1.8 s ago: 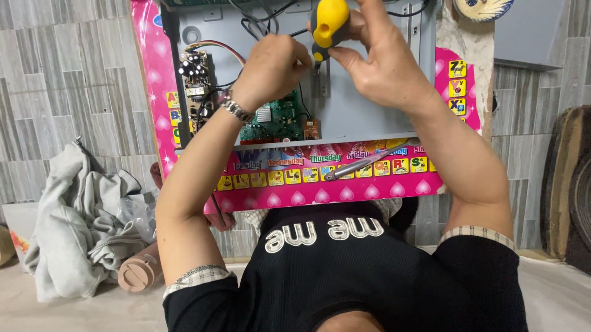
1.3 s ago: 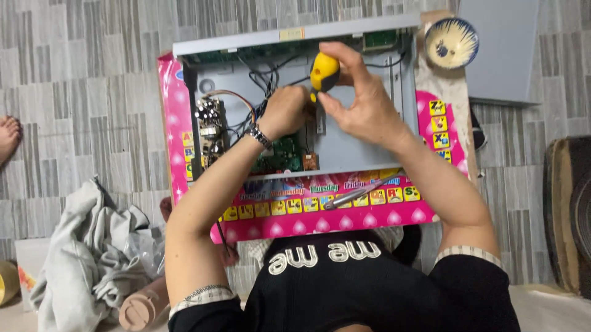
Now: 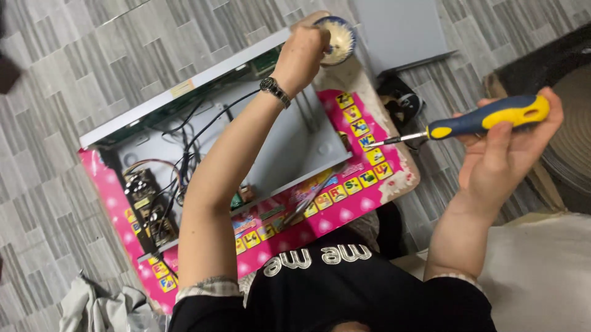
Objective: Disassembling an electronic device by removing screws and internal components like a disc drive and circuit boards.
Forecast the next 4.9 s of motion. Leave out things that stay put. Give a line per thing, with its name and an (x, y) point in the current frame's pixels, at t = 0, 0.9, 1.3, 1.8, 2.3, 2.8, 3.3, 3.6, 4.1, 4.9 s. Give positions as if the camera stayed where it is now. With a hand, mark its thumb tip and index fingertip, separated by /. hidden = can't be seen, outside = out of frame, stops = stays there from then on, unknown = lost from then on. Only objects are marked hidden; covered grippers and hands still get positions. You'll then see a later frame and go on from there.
yellow and blue screwdriver: (466, 124) (249, 100) (188, 106) (194, 104) (194, 111) (201, 99) (200, 99) (183, 111) (174, 102) (163, 109)
left hand: (319, 49)/(322, 48) (201, 155)/(212, 127) (225, 161)/(228, 148) (227, 163)/(229, 147) (228, 162)/(229, 147) (227, 163)/(229, 149) (227, 163)/(229, 153) (227, 163)/(227, 151) (227, 161)/(228, 150) (227, 162)/(229, 165)
right hand: (500, 118)/(549, 93) (261, 93)/(258, 58) (197, 107)/(173, 77) (201, 107)/(179, 78) (199, 119)/(178, 89) (205, 100)/(193, 70) (200, 103)/(192, 71) (197, 113)/(161, 95) (157, 118)/(165, 93) (138, 91)/(152, 94)

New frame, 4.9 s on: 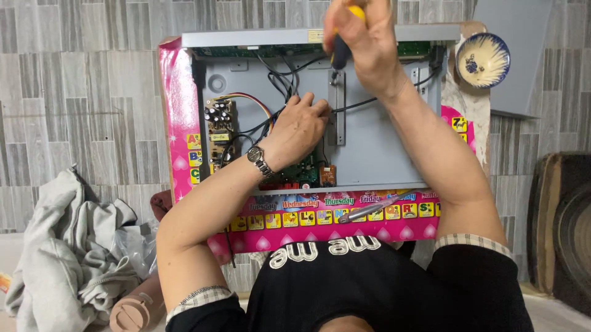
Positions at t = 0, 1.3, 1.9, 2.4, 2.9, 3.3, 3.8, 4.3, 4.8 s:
yellow and blue screwdriver: (344, 44) (360, 42) (359, 38) (355, 54) (355, 57) (358, 54) (364, 46) (358, 39) (359, 40)
left hand: (322, 122)/(318, 125) (319, 123)/(322, 112) (305, 109)/(326, 88) (364, 80)/(360, 30) (351, 80)/(357, 44) (359, 79)/(365, 42) (352, 81)/(360, 36) (348, 76)/(355, 51) (348, 78)/(356, 37)
right hand: (341, 11)/(337, 20) (355, 39)/(369, 13) (361, 41)/(373, 13) (343, 74)/(354, 36) (352, 66)/(350, 44) (340, 79)/(357, 35) (350, 75)/(369, 28) (360, 53)/(376, 10) (353, 55)/(372, 12)

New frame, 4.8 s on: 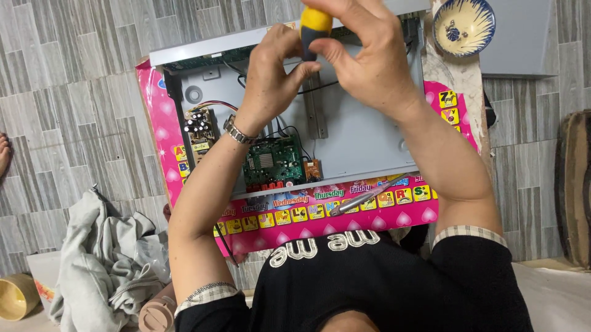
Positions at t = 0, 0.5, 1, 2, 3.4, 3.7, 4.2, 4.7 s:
yellow and blue screwdriver: (314, 31) (312, 34) (309, 42) (320, 28) (320, 29) (319, 29) (323, 26) (350, 24)
left hand: (318, 69)/(315, 27) (316, 68)/(316, 47) (315, 78)/(313, 39) (293, 71)/(301, 69) (292, 77)/(295, 80) (295, 76)/(294, 79) (293, 73)/(294, 74) (303, 72)/(303, 70)
right hand: (305, 49)/(308, 3) (300, 56)/(306, 12) (294, 78)/(303, 17) (310, 47)/outside (309, 45)/(326, 2) (308, 46)/(325, 0) (314, 44)/outside (350, 36)/outside

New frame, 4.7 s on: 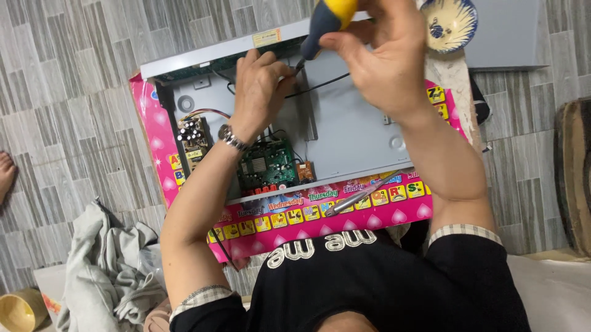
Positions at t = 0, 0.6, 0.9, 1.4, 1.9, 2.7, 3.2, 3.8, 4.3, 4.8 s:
yellow and blue screwdriver: (323, 26) outside outside (552, 184) (551, 188) (534, 178) (508, 171) (496, 169) stops
grey metal bracket: hidden (414, 89) (414, 89) (414, 89) (401, 82) (385, 99) (342, 133) (303, 137) stops
left hand: (291, 76)/(291, 74) (433, 21)/(430, 18) (419, 25)/(427, 20) (360, 109)/(380, 94) (368, 105)/(383, 98) (353, 118)/(365, 117) (319, 155)/(332, 148) (293, 159)/(303, 153) stops
right hand: (326, 38)/outside outside outside (584, 186)/outside (573, 189)/outside (559, 179)/(590, 149) (529, 169)/(560, 139) (517, 162)/(548, 132) stops

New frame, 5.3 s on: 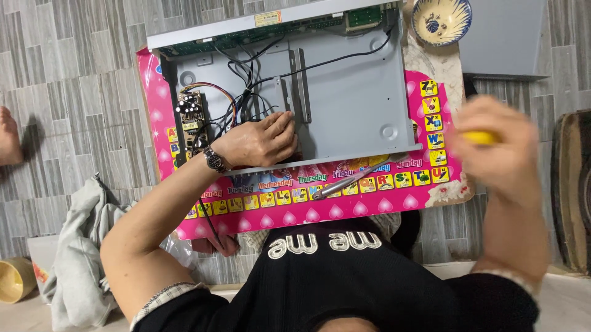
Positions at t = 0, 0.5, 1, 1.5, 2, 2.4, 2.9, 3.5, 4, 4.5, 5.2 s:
yellow and blue screwdriver: (480, 137) (316, 78) (320, 65) (410, 45) (412, 50) (407, 84) (409, 87) (404, 87) (405, 93) stops
grey metal bracket: (300, 87) (304, 84) (329, 106) (399, 90) (389, 81) (392, 83) (394, 84) (390, 83) stops
grey metal bracket: (283, 102) (284, 97) (281, 98) (285, 99) (285, 98) (286, 99) (286, 99) (286, 102) (291, 98) (290, 96) (292, 90)
left hand: (284, 141)/(293, 133) (287, 137)/(296, 128) (285, 138)/(292, 128) (289, 138)/(295, 127) (287, 137)/(296, 127) (287, 135)/(297, 128) (287, 136)/(298, 127) (286, 137)/(297, 129) (289, 132)/(301, 126) (288, 131)/(299, 125) (289, 124)/(292, 121)
right hand: (446, 131)/(449, 132) (303, 97)/(311, 39) (323, 74)/(319, 61) (397, 68)/(404, 56) (401, 63)/(398, 47) (400, 93)/(399, 57) (401, 99)/(399, 60) (402, 99)/(398, 61) (394, 113)/(394, 60) (395, 114)/(396, 62) (395, 116)/(398, 63)

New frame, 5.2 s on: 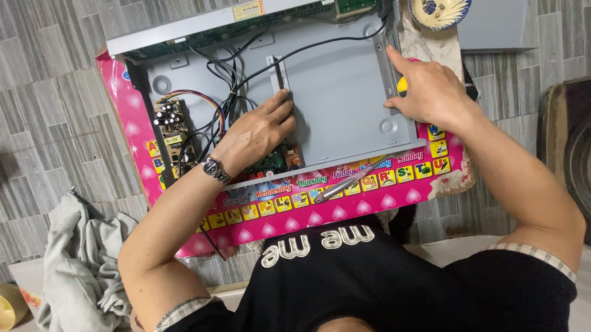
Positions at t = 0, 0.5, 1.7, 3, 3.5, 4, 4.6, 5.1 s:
yellow and blue screwdriver: (403, 86) (407, 89) (406, 89) (395, 95) (328, 88) (326, 84) (316, 76) (316, 77)
grey metal bracket: (280, 85) (284, 94) (284, 94) (301, 103) (307, 90) stops
left hand: (282, 125)/(284, 122) (282, 123)/(281, 121) (253, 111)/(250, 116) (261, 110)/(272, 107) (273, 126)/(293, 110) (285, 130)/(294, 115) (277, 135)/(292, 114) (277, 133)/(292, 113)
right hand: (392, 106)/(394, 48) (399, 107)/(399, 50) (385, 101)/(376, 69) (334, 97)/(324, 93) (319, 96)/(328, 72) (314, 93)/(333, 89) (304, 88)/(314, 85) (307, 86)/(317, 85)

